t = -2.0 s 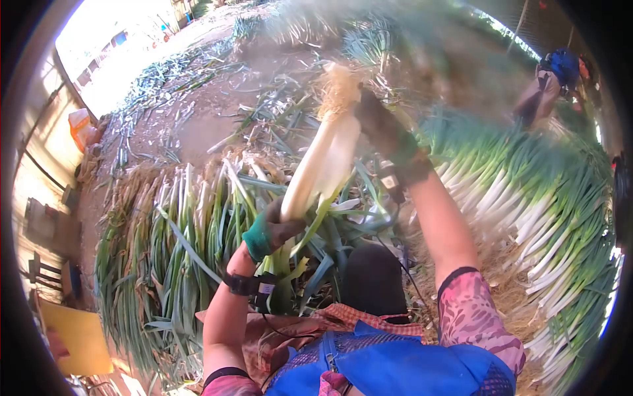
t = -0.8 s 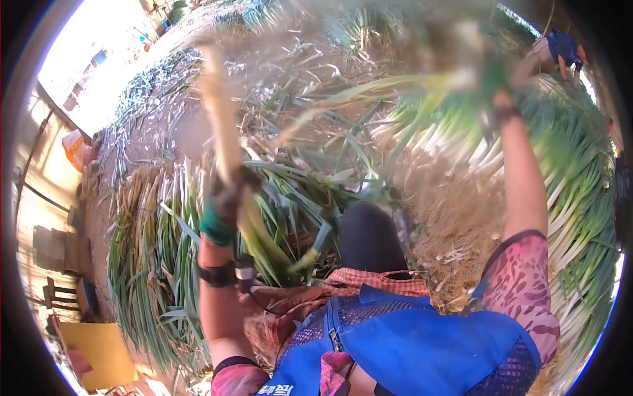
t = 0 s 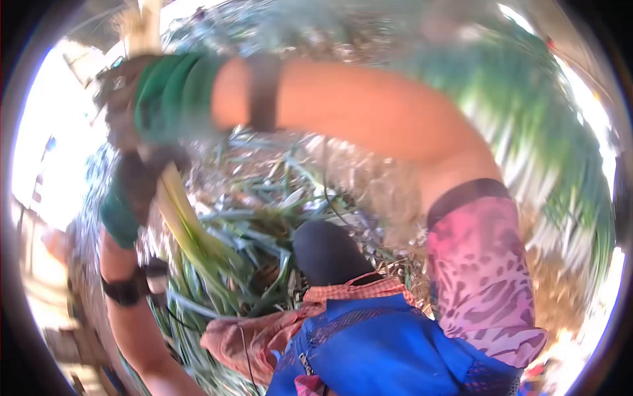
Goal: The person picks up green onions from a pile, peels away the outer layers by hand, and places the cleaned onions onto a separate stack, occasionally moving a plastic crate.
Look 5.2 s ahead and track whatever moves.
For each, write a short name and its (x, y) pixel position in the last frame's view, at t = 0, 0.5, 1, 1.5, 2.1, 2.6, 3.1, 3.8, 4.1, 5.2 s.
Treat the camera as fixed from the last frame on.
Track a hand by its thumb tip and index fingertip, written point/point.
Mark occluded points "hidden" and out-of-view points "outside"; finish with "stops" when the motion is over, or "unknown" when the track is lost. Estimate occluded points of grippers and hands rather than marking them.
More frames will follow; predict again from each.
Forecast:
bunch of green onions: (163, 168) (480, 45) (519, 132) hidden hidden hidden hidden hidden hidden hidden
bunch of green onions: hidden hidden hidden (215, 245) (208, 234) (198, 238) (185, 206) (200, 227) (222, 219) (190, 223)
left hand: (160, 145)/(170, 150) (170, 166)/(162, 133) (218, 206)/(214, 195) (225, 252)/(221, 252) (216, 233)/(212, 236) (197, 241)/(199, 240) (177, 207)/(181, 200) (199, 223)/(227, 212) (232, 208)/(242, 203) (188, 213)/(208, 202)
right hand: (216, 140)/(204, 123) (494, 85)/(499, 79) (506, 132)/(512, 132) (396, 124)/(396, 121) (222, 227)/(224, 223) (232, 237)/(224, 238) (205, 196)/(201, 191) (224, 144)/(217, 135) (235, 108)/(232, 96) (198, 155)/(195, 146)

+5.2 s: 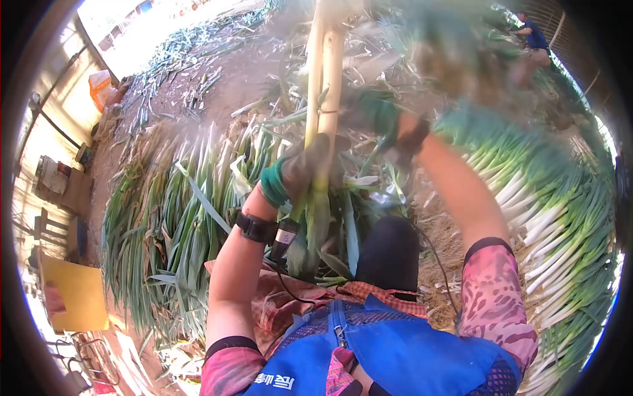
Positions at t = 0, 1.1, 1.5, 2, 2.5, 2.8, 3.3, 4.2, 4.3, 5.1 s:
bunch of green onions: (319, 158) (547, 166) (586, 279) (568, 293) hidden hidden hidden hidden hidden hidden
bunch of green onions: hidden hidden hidden hidden hidden hidden (353, 179) (370, 159) (367, 148) (339, 155)
left hand: (319, 146)/(337, 146) (357, 162)/(360, 140) (340, 172)/(335, 157) (332, 197)/(332, 197) (317, 207)/(315, 205) (337, 218)/(335, 218) (348, 213)/(345, 212) (345, 156)/(346, 158) (344, 147)/(347, 151) (337, 157)/(342, 146)
right hand: (350, 92)/(348, 81) (568, 177)/(570, 170) (570, 285)/(571, 289) (562, 287)/(565, 297) (398, 175)/(397, 176) (345, 202)/(348, 197) (353, 184)/(354, 185) (396, 160)/(392, 157) (395, 151)/(390, 147) (361, 130)/(350, 119)

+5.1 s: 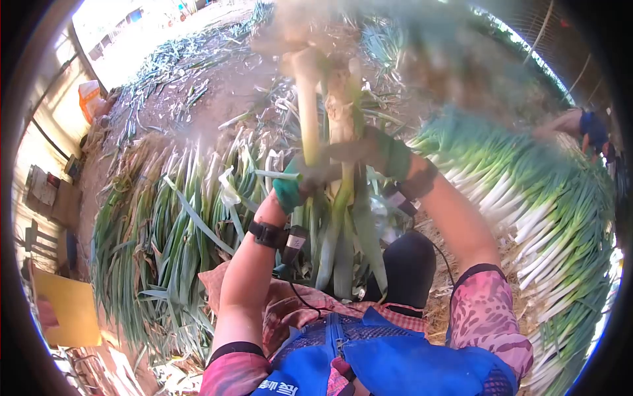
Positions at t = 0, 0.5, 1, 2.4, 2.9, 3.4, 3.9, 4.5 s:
bunch of green onions: (328, 168) (316, 204) (330, 210) (306, 182) (200, 54) (208, 102) (329, 182) (413, 208)
left hand: (326, 170)/(331, 159) (316, 182)/(323, 174) (351, 206)/(352, 201) (309, 181)/(320, 169) (219, 33)/(225, 22) (205, 41)/(216, 35) (334, 159)/(346, 134) (392, 225)/(393, 218)
right hand: (350, 143)/(339, 132) (322, 175)/(312, 150) (392, 112)/(394, 99) (434, 138)/(432, 120) (327, 79)/(326, 53) (334, 270)/(326, 245) (342, 222)/(338, 190) (432, 233)/(431, 223)

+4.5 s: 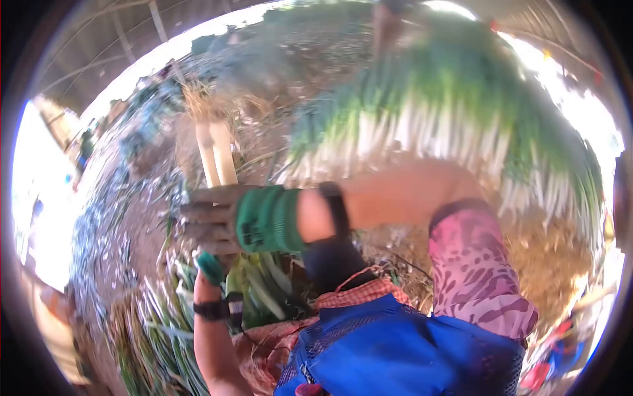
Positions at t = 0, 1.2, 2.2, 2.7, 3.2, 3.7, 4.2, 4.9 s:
bunch of green onions: (232, 223) (515, 137) hidden hidden hidden hidden hidden hidden
bunch of green onions: hidden hidden (213, 297) (221, 289) (222, 278) (213, 280) (211, 288) (176, 336)
left hand: (246, 241)/(248, 235) (237, 225)/(236, 225) (196, 306)/(190, 310) (226, 307)/(222, 295) (210, 291)/(204, 289) (217, 284)/(219, 277) (208, 291)/(213, 280) (167, 326)/(171, 327)
right hand: (230, 230)/(225, 225) (501, 141)/(503, 137) (220, 266)/(222, 264) (222, 286)/(219, 281) (221, 264)/(216, 254) (208, 270)/(205, 259) (189, 272)/(183, 257) (180, 285)/(181, 276)

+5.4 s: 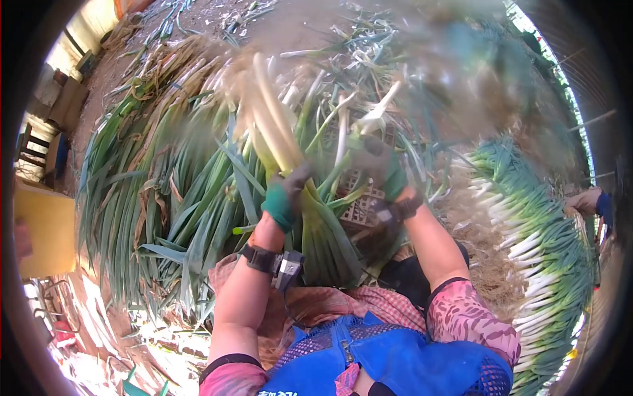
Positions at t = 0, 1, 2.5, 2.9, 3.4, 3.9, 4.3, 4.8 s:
bunch of green onions: (297, 183) (308, 179) (391, 226) (404, 216) (392, 216) (407, 231) (403, 220) (378, 197)
left hand: (310, 169)/(308, 163) (321, 163)/(319, 151) (398, 240)/(400, 230) (416, 222)/(408, 213) (406, 222)/(398, 217) (420, 229)/(408, 208) (411, 228)/(403, 212) (401, 195)/(401, 183)
right hand: (355, 151)/(349, 143) (324, 155)/(327, 152) (513, 80)/(512, 63) (422, 188)/(416, 167) (498, 101)/(498, 88) (411, 219)/(403, 196) (467, 100)/(459, 84) (400, 197)/(395, 190)

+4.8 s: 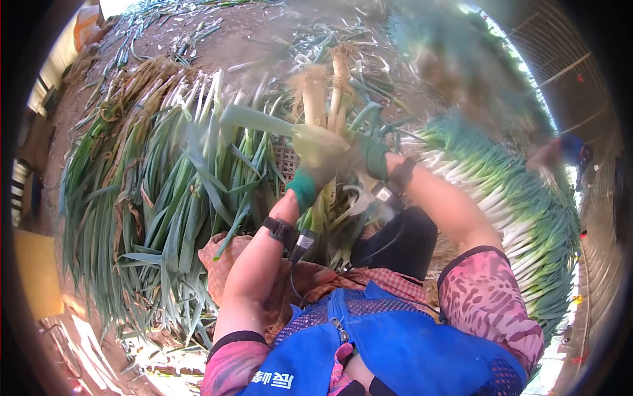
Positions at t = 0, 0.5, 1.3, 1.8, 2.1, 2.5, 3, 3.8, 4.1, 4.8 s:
bunch of green onions: (321, 163) (313, 164) (381, 144) (458, 117) (476, 200) (475, 210) (463, 192) (574, 249) (541, 291) hidden
left hand: (343, 159)/(342, 150) (326, 163)/(322, 159) (377, 111)/(377, 88) (482, 63)/(457, 30) (505, 191)/(497, 133) (487, 221)/(482, 173) (444, 197)/(453, 194) (550, 163)/(563, 138) (470, 160)/(469, 138) (310, 179)/(294, 162)
right hand: (343, 161)/(338, 158) (391, 49)/(389, 42) (432, 102)/(423, 80) (425, 153)/(423, 121) (447, 201)/(448, 168) (501, 190)/(496, 170) (458, 184)/(465, 168) (559, 267)/(560, 267) (533, 288)/(534, 291) (532, 232)/(534, 231)

